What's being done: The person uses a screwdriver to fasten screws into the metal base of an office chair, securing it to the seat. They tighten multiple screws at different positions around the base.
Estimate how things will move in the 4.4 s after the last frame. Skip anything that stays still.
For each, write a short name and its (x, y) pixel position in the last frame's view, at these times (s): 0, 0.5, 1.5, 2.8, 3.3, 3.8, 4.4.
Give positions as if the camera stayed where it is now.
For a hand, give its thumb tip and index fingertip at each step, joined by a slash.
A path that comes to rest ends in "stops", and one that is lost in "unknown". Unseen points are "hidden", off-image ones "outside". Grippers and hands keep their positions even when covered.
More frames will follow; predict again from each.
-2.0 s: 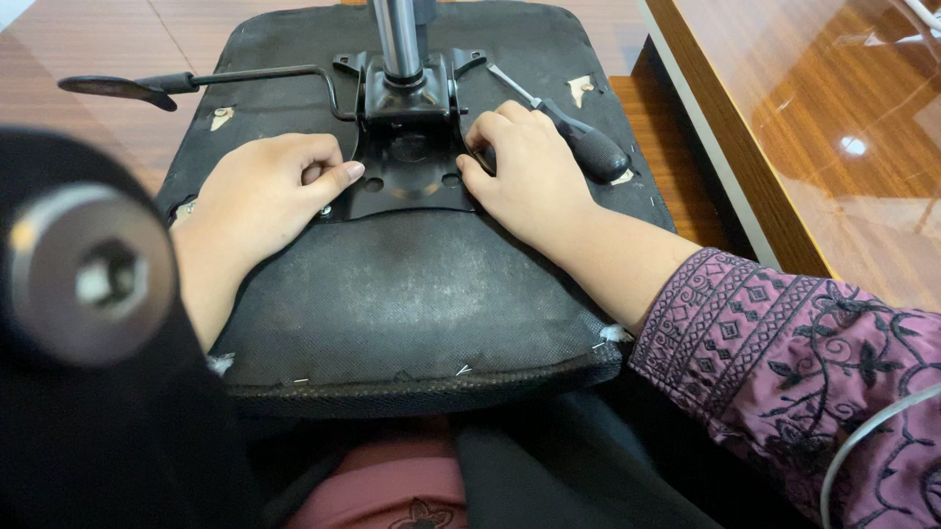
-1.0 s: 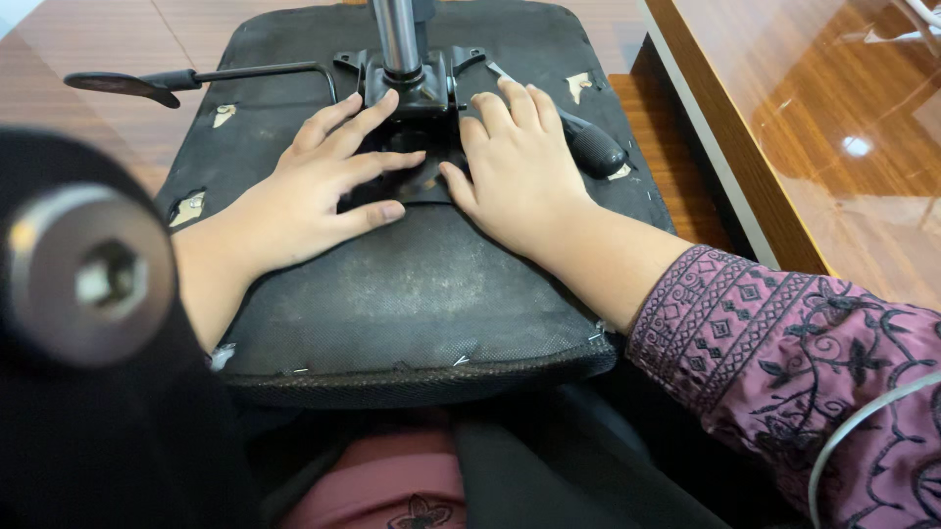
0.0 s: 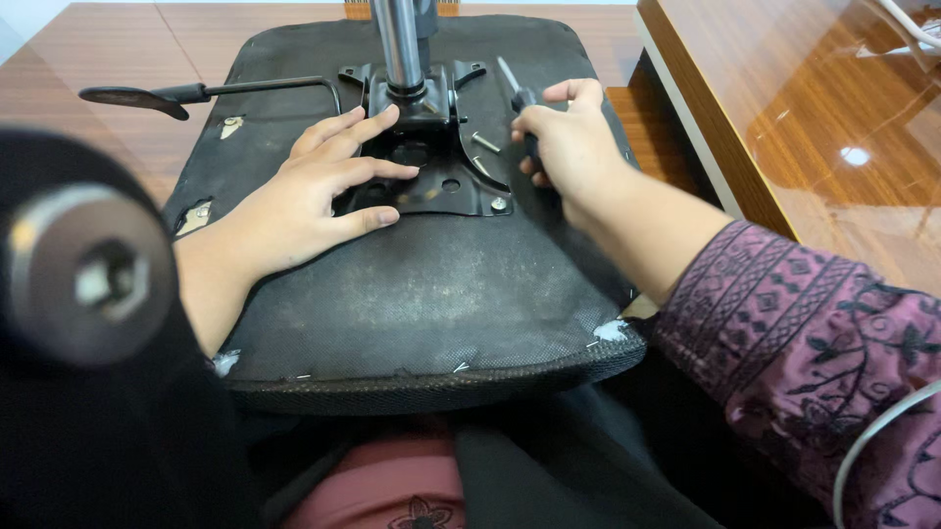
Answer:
black-handled screwdriver: (528, 118) (494, 59) (426, 174) (290, 60) (266, 51) (295, 62) (315, 61)
left hand: (395, 224)/(412, 177) (393, 222)/(407, 174) (393, 199)/(410, 128) (305, 86)/(312, 72) (272, 79)/(269, 52) (297, 92)/(301, 56) (332, 110)/(330, 51)
right hand: (521, 125)/(551, 93) (522, 91)/(542, 68) (404, 201)/(435, 185) (327, 188)/(328, 160) (336, 166)/(331, 151) (338, 197)/(342, 177) (338, 223)/(351, 191)

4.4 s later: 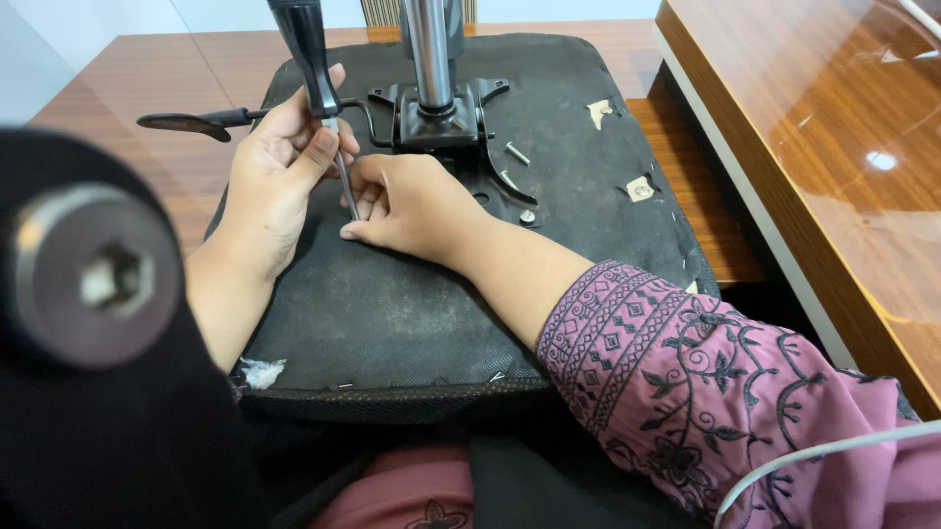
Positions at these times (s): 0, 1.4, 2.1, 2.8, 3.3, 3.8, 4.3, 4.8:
black-handled screwdriver: (319, 85) (317, 93) (303, 78) (296, 89) (294, 94) (302, 95) (306, 102) (323, 102)
left hand: (338, 130)/(337, 74) (341, 137)/(342, 89) (304, 101)/(307, 93) (286, 109)/(296, 97) (274, 104)/(308, 77) (281, 109)/(309, 81) (284, 114)/(310, 83) (286, 115)/(321, 96)
right hand: (344, 237)/(357, 206) (334, 199)/(354, 183) (341, 195)/(352, 187) (340, 230)/(360, 202) (368, 248)/(367, 210) (361, 196)/(350, 196) (348, 200)/(350, 188) (346, 202)/(350, 190)

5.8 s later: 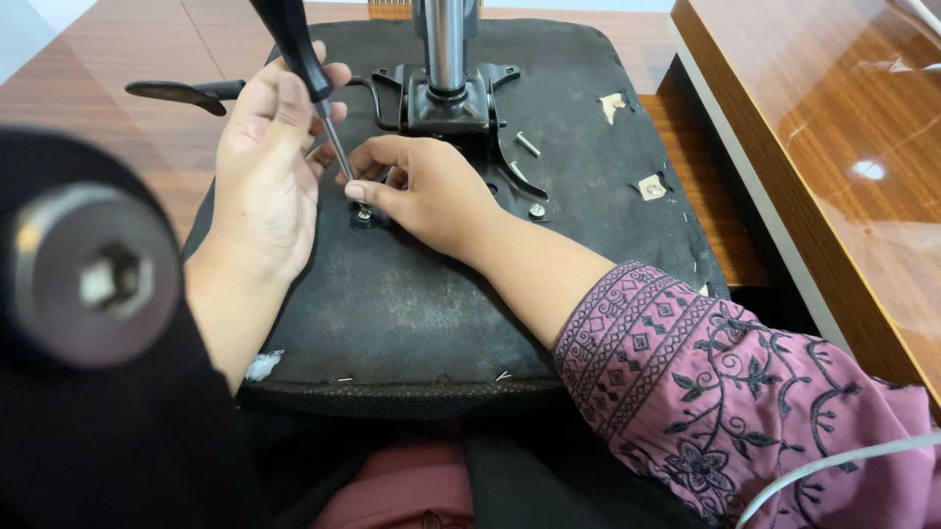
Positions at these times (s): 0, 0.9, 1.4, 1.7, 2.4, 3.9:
black-handled screwdriver: (309, 71) (320, 74) (312, 67) (320, 73) (332, 72) (311, 72)
left hand: (286, 82)/(313, 62) (297, 81)/(329, 78) (293, 84)/(306, 65) (291, 85)/(350, 71) (302, 90)/(326, 76) (277, 77)/(326, 61)

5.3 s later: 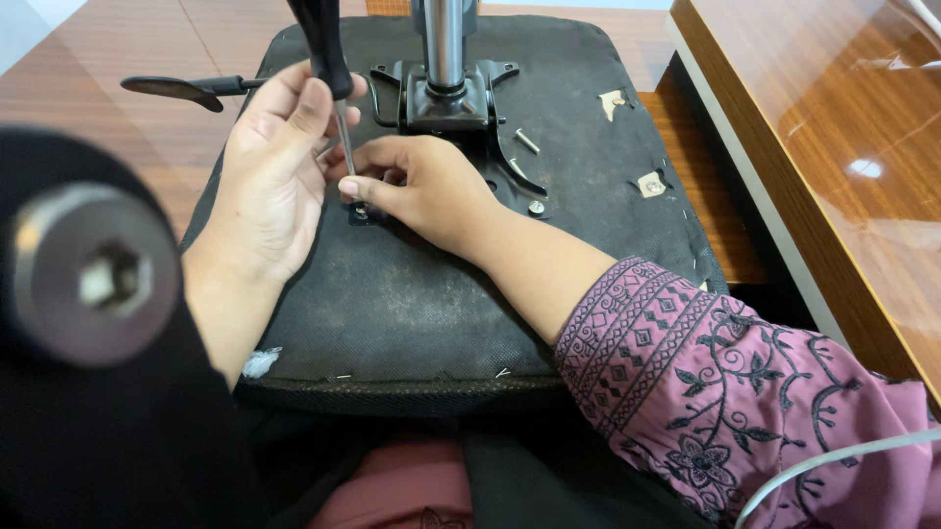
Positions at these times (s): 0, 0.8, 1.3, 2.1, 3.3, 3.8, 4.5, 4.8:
black-handled screwdriver: (332, 71) (327, 67) (312, 67) (314, 67) (322, 73) (324, 72) (308, 68) (300, 68)
left hand: (310, 85)/(336, 69) (318, 94)/(317, 52) (302, 80)/(318, 55) (293, 75)/(320, 56) (291, 84)/(326, 57) (298, 89)/(335, 61) (296, 83)/(303, 64) (266, 78)/(321, 56)
right hand: (352, 191)/(341, 175) (347, 190)/(361, 167) (344, 189)/(338, 163) (345, 188)/(338, 169) (347, 186)/(335, 170) (341, 182)/(321, 165) (342, 189)/(340, 174) (342, 181)/(352, 175)

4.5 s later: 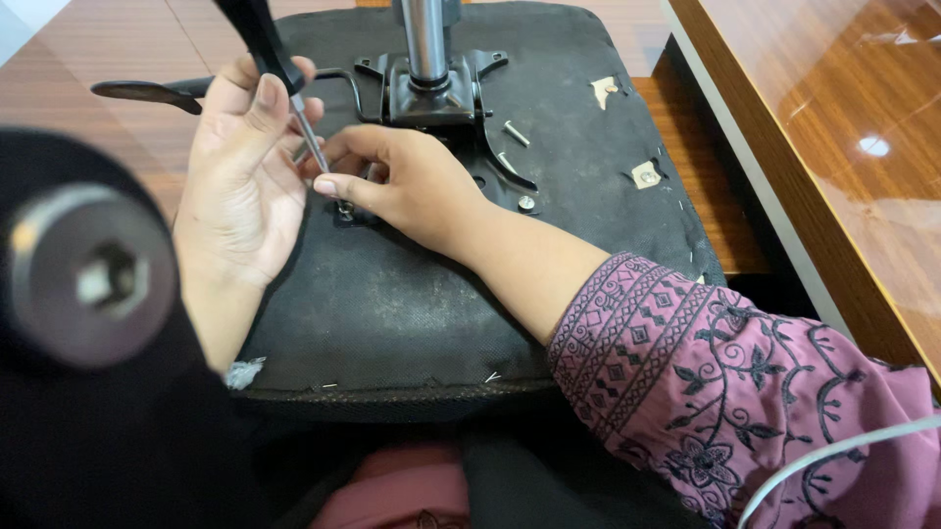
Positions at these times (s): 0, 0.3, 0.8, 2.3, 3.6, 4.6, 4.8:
black-handled screwdriver: (278, 66) (269, 66) (280, 72) (275, 63) (235, 67) (260, 60) (253, 59)
left hand: (265, 83)/(273, 62) (231, 79)/(292, 53) (240, 80)/(289, 57) (251, 79)/(261, 64) (210, 84)/(237, 20) (289, 115)/(278, 66) (287, 117)/(288, 79)
right hand: (324, 192)/(322, 176) (323, 183)/(334, 177) (325, 192)/(320, 173) (325, 187)/(322, 170) (329, 206)/(336, 180) stops

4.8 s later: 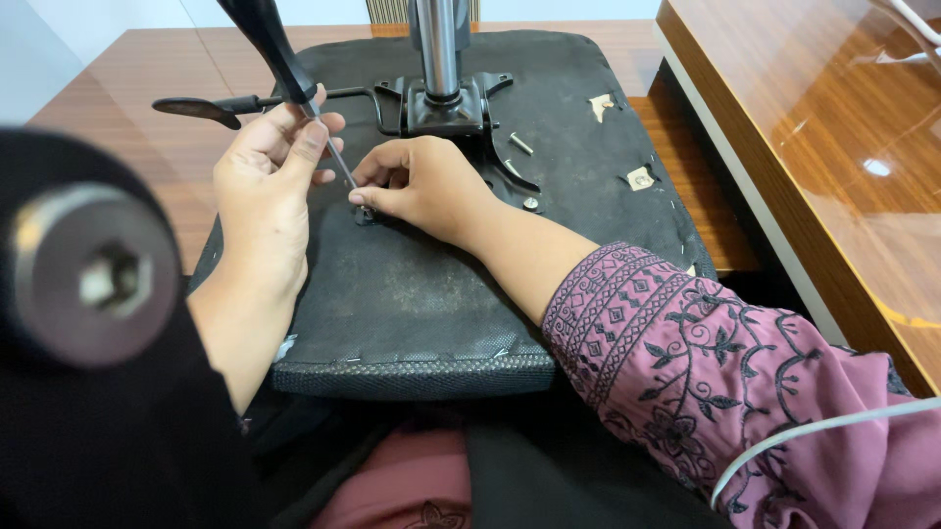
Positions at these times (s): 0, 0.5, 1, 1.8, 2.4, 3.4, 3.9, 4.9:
left hand: (319, 125)/(320, 95) (314, 123)/(316, 95) (316, 125)/(319, 96) (321, 134)/(329, 108) (330, 138)/(332, 125) (342, 145)/(344, 121) (344, 145)/(344, 128) (323, 97)/(356, 98)

